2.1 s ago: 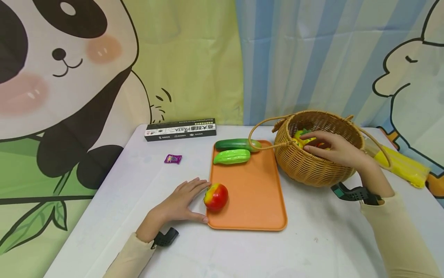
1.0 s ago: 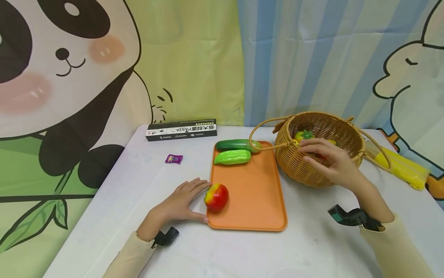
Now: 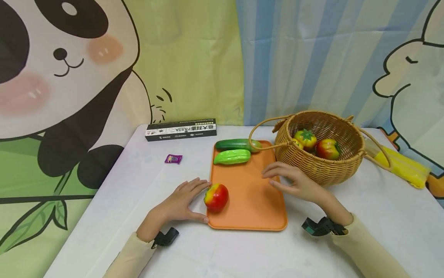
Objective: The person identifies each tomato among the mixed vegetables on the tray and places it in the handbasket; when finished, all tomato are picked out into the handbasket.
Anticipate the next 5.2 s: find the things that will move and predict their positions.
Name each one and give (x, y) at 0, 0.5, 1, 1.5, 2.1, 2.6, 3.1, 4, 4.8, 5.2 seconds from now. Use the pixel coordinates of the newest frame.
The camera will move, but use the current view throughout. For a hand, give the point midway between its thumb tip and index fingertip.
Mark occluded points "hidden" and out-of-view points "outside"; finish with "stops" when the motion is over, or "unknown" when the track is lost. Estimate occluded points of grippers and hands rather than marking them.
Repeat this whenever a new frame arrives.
red and yellow tomato: (216, 197) (216, 197) (216, 197) (216, 197) (219, 201) (224, 200) (231, 198) (238, 193) (247, 181) (254, 174)
right hand: (266, 183) (247, 194) (228, 198) (213, 205) (214, 208) (217, 208) (224, 207) (230, 198) (240, 186) (248, 179)

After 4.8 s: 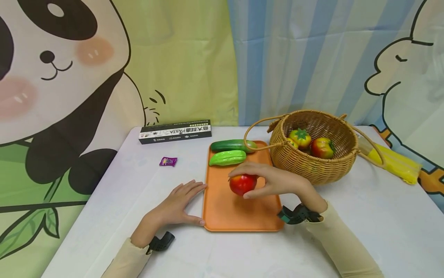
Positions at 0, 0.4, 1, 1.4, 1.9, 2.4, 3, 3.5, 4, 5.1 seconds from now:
red and yellow tomato: (243, 182) (249, 175) (261, 163) (271, 154) (283, 147) (296, 140) (301, 135) (310, 134) (312, 134) (309, 139)
right hand: (236, 188) (243, 180) (256, 168) (266, 158) (279, 150) (292, 143) (298, 136) (306, 134) (308, 133) (304, 137)

